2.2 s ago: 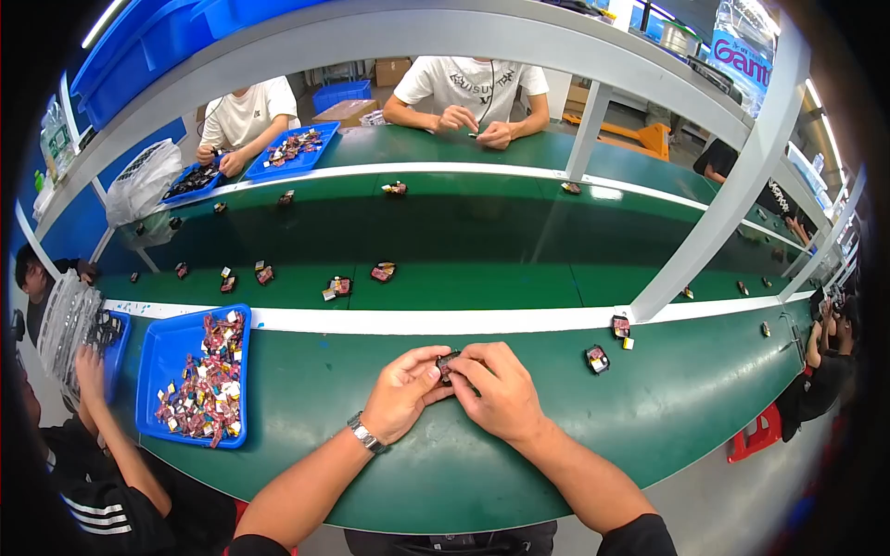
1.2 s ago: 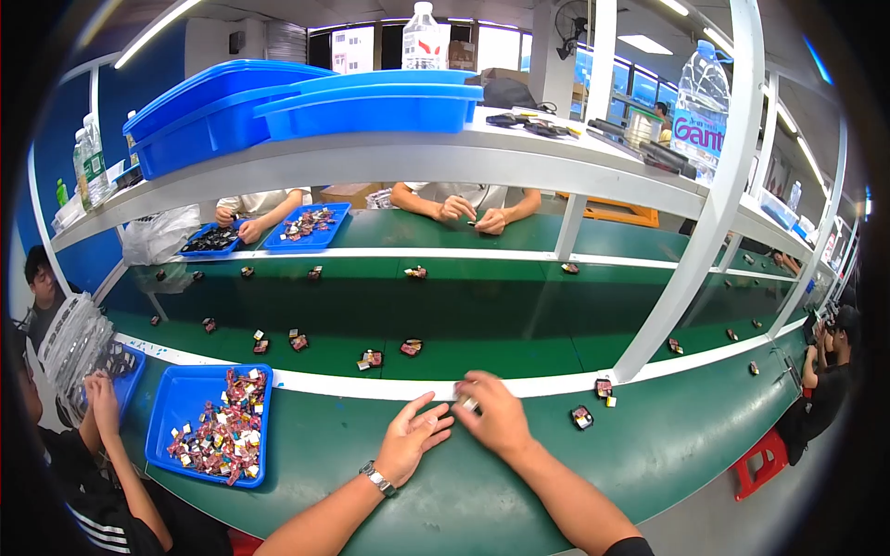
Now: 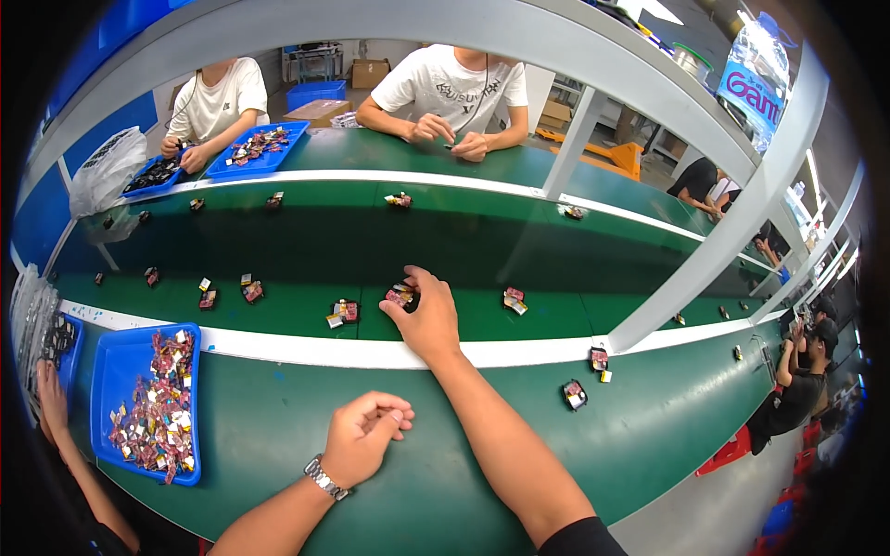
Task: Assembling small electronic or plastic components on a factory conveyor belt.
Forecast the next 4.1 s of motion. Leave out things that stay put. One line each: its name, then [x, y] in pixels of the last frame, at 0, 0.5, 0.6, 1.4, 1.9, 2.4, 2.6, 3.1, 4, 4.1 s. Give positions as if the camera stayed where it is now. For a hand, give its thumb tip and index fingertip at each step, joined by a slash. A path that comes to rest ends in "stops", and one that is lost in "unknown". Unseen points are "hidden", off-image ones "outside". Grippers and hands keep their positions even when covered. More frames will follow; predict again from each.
black casing with red circuit board: [400, 295] [453, 453] [448, 466] [462, 458] [442, 449] [434, 456] [441, 456] [464, 454] [453, 451] [455, 451]
left hand: [397, 414]/[404, 409] [396, 394]/[412, 394] [402, 399]/[416, 401] [410, 411]/[417, 391] [407, 411]/[409, 384] [410, 413]/[417, 389] [412, 418]/[420, 394] [418, 429]/[428, 396] [407, 414]/[419, 394] [406, 414]/[419, 394]
right hand: [387, 306]/[410, 269] [426, 438]/[435, 370] [425, 441]/[429, 374] [440, 396]/[442, 386] [431, 417]/[427, 402] [443, 425]/[424, 406] [442, 430]/[430, 413] [437, 422]/[434, 413] [427, 427]/[421, 414] [426, 426]/[421, 413]

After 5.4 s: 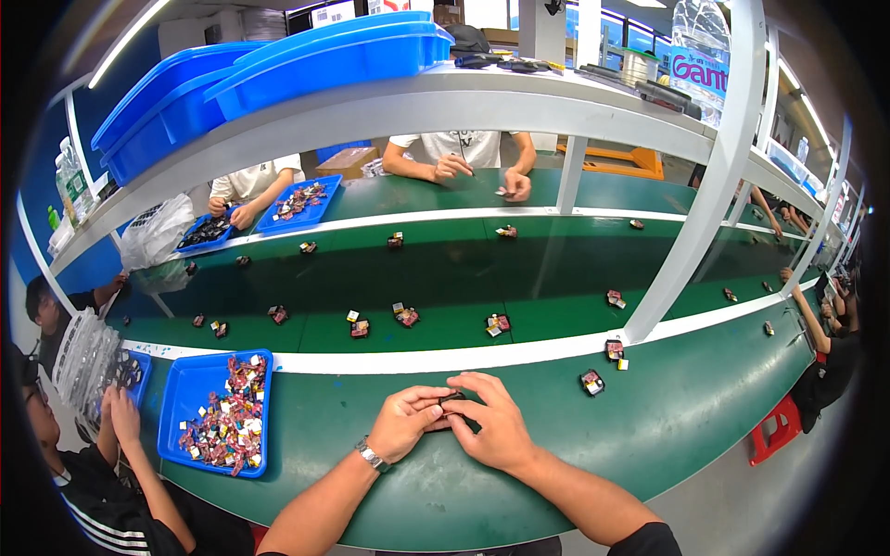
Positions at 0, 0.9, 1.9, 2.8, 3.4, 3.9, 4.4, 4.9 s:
black casing with red circuit board: [452, 403] [460, 403] [453, 403] [452, 401] [580, 304] [613, 312] stops
black casing with red circuit board: [498, 324] [498, 324] [498, 324] [498, 324] [498, 324] [566, 323] [446, 421] [442, 410]
left hand: [441, 408]/[448, 391] [442, 409]/[449, 392] [445, 406]/[452, 389] [442, 401]/[448, 384] [448, 395]/[457, 375] [447, 396]/[458, 382] [440, 394]/[461, 398] [438, 396]/[452, 385]
right hand: [458, 416]/[451, 405] [459, 415]/[455, 405] [463, 409]/[459, 400] [457, 405]/[454, 395] [576, 303]/[585, 287] [555, 316]/[577, 304] [458, 427]/[455, 394] [465, 412]/[454, 399]

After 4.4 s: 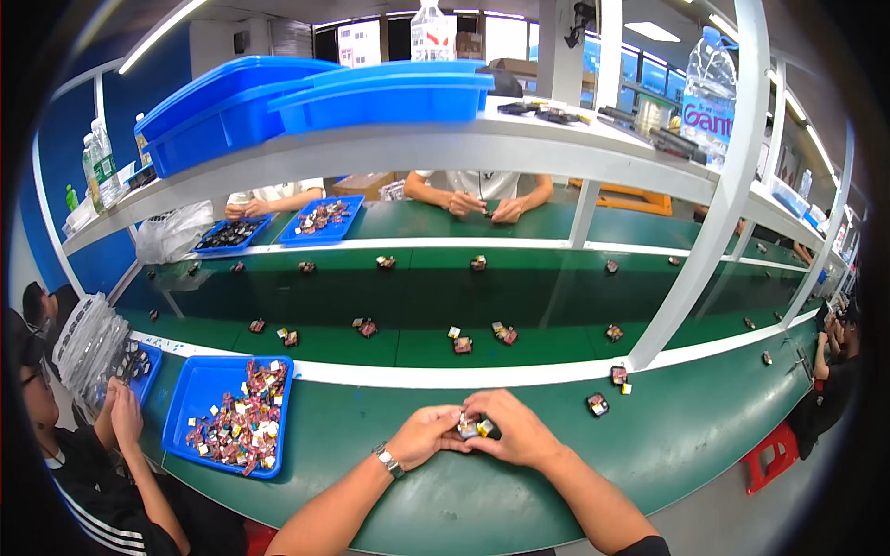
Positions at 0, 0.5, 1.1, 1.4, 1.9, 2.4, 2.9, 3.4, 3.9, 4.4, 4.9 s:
black casing with red circuit board: [474, 425] [471, 416] [481, 414] [483, 413] [484, 416] [484, 413] [487, 412] [488, 411] [488, 410] [480, 411] [480, 410]
left hand: [457, 410]/[475, 415] [455, 411]/[467, 402] [462, 417]/[472, 404] [467, 431]/[473, 405] [461, 422]/[470, 406] [455, 414]/[468, 406] [455, 415]/[467, 407] [454, 416]/[464, 408] [453, 418]/[463, 407] stops
right hand: [473, 440]/[472, 409] [480, 427]/[472, 414] [479, 429]/[477, 420] [479, 427]/[478, 422] [475, 434]/[472, 427] [475, 428]/[469, 419] [471, 429]/[466, 417] [469, 430]/[464, 418] [470, 431]/[464, 418] [473, 422]/[474, 414] [473, 422]/[474, 413]

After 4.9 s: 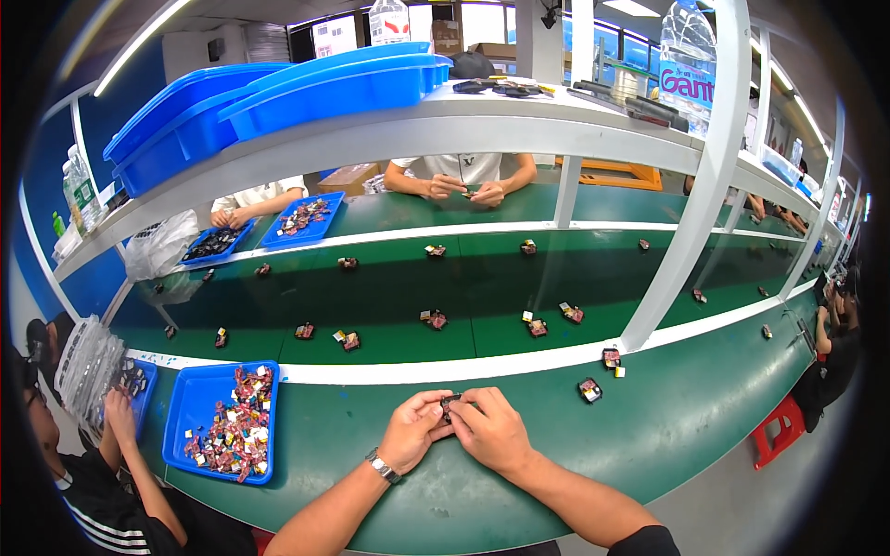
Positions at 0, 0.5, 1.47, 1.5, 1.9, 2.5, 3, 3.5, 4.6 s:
black casing with red circuit board: [449, 407] [462, 408] hidden hidden hidden hidden hidden [671, 314] [671, 314]
black casing with red circuit board: [573, 314] [573, 314] [573, 314] [573, 314] [573, 314] [506, 373] [464, 451] stops
black casing with red circuit board: [537, 328] [537, 328] [537, 328] [537, 328] [537, 328] [537, 328] [582, 318] [498, 391] hidden
black casing with red circuit board: [434, 320] [434, 320] [434, 320] [434, 320] [434, 320] [434, 320] [434, 320] [434, 320] [447, 432]
left hand: [440, 407]/[447, 393] [439, 406]/[444, 395] [446, 416]/[456, 411] [446, 416]/[455, 411] [450, 419]/[460, 415] [436, 411]/[444, 405] [426, 396]/[432, 391] [426, 396]/[434, 393] [435, 401]/[458, 416]
right hand: [457, 415]/[456, 407] [458, 413]/[454, 403] [647, 324]/[649, 314] [644, 325]/[646, 315] [604, 337]/[602, 326] [514, 382]/[513, 354] [567, 322]/[589, 298] [499, 393]/[502, 366] [462, 444]/[450, 390]

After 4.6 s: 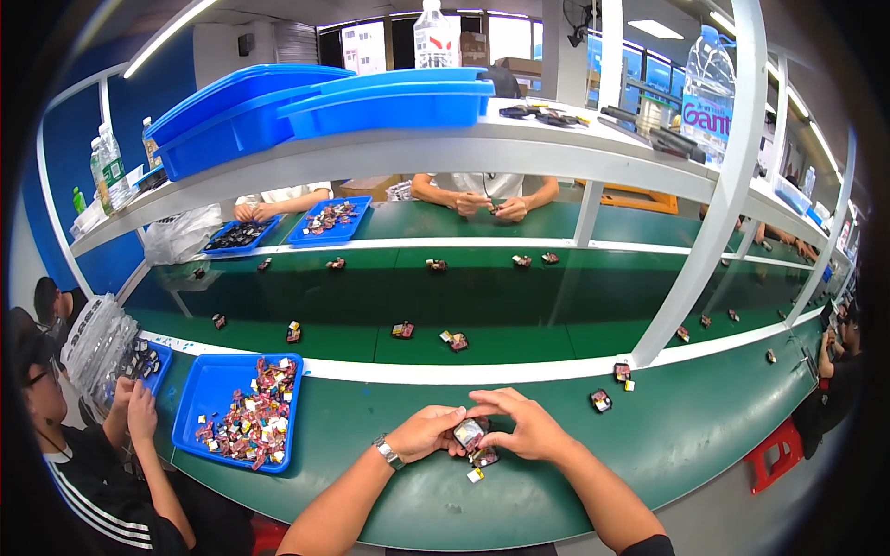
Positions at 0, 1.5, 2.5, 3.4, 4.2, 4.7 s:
black casing with red circuit board: [469, 432] [481, 413] [491, 406] [495, 407] [485, 408] [484, 408]
left hand: [456, 404]/[475, 420] [466, 425]/[476, 408] [461, 426]/[474, 412] [461, 423]/[472, 410] stops
right hand: [480, 446]/[473, 394] [479, 435]/[476, 427] [478, 433]/[472, 422] [477, 433]/[475, 421] [480, 428]/[479, 415] [482, 429]/[480, 416]

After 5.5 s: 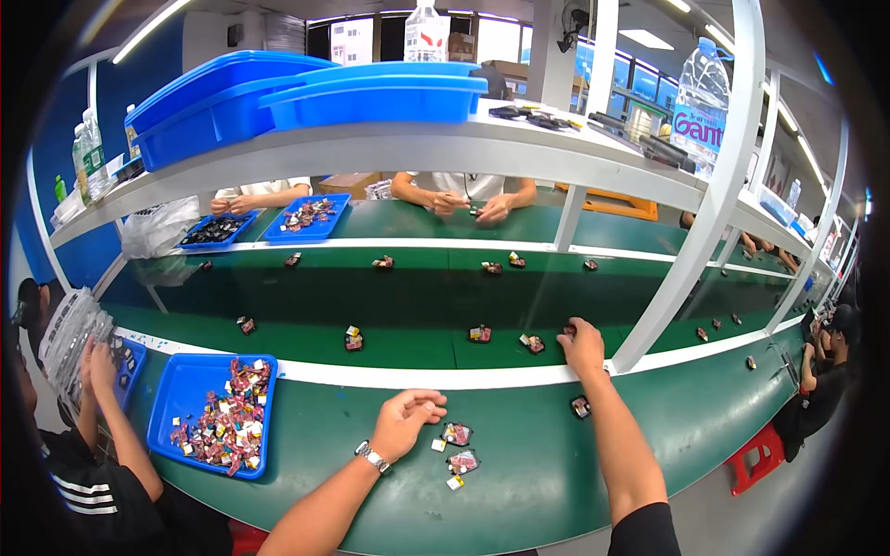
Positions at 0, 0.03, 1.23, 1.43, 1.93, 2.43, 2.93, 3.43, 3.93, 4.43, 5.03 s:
left hand: [423, 403]/[431, 394] [426, 406]/[433, 398] [440, 418]/[454, 408] [440, 418]/[450, 405] [442, 424]/[450, 408] [445, 431]/[453, 413] [436, 422]/[450, 411] stops
right hand: [552, 339]/[561, 325] [556, 339]/[565, 324] [458, 425]/[461, 411] [458, 425]/[458, 413] [460, 431]/[458, 424] [456, 438]/[455, 430] [452, 434]/[452, 427] stops

